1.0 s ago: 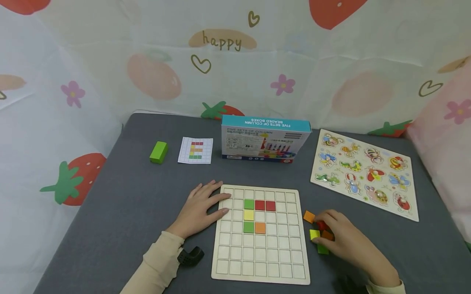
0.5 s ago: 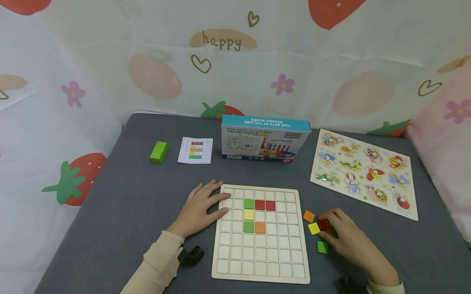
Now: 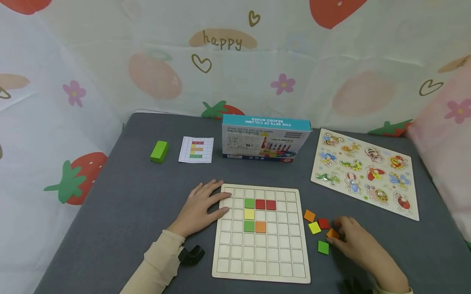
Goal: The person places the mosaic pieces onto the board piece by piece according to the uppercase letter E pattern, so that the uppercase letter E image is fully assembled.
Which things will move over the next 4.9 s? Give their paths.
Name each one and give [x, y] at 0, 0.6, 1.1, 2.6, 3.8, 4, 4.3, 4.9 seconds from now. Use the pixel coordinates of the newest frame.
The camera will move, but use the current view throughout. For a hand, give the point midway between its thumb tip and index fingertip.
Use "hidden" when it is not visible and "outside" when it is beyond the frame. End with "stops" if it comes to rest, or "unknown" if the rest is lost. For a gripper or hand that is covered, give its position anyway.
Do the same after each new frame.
orange square tile: [332, 234] [332, 234] [323, 225] [275, 228] stops
right hand: [320, 227] [320, 231] [310, 224] [268, 226] [275, 219] [292, 213] [300, 212] [299, 211]

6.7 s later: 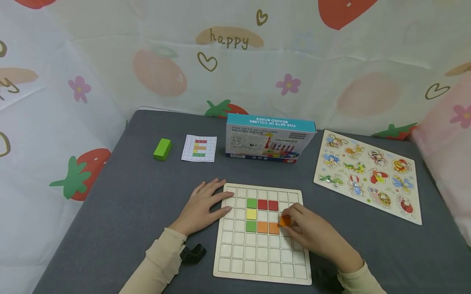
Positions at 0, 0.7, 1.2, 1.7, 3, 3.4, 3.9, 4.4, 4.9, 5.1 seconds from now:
orange square tile: [284, 221] [261, 232] [253, 239] stops
red square tile: hidden [326, 227] [326, 227] [326, 227] [326, 226] [325, 225] [322, 222] [305, 226] [276, 238] [266, 244]
right hand: [275, 219] [254, 229] [247, 236] [245, 236] [316, 221] [315, 221] [314, 223] [298, 227] [271, 237] [262, 242]

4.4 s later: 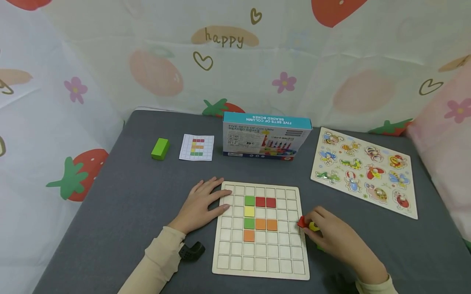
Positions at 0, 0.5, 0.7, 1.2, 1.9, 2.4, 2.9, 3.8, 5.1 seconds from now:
red square tile: [302, 222] [273, 235] [264, 241] [250, 249] stops
yellow square tile: [313, 226] [313, 226] [313, 226] [313, 226] [313, 226] [313, 226] [313, 226] [314, 220] [265, 248]
right hand: [295, 224] [269, 234] [260, 239] [247, 246] [245, 246] [274, 228] [302, 225] [305, 220] [261, 244]

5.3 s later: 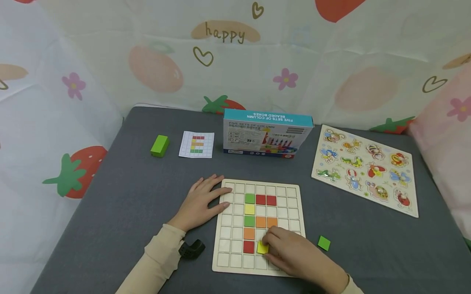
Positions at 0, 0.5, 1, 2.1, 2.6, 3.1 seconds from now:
green square tile: [324, 243] [324, 243] [324, 243] [323, 242] [304, 238] [278, 248]
right hand: [258, 244] [256, 244] [266, 239] [312, 238] [295, 235] [271, 244]

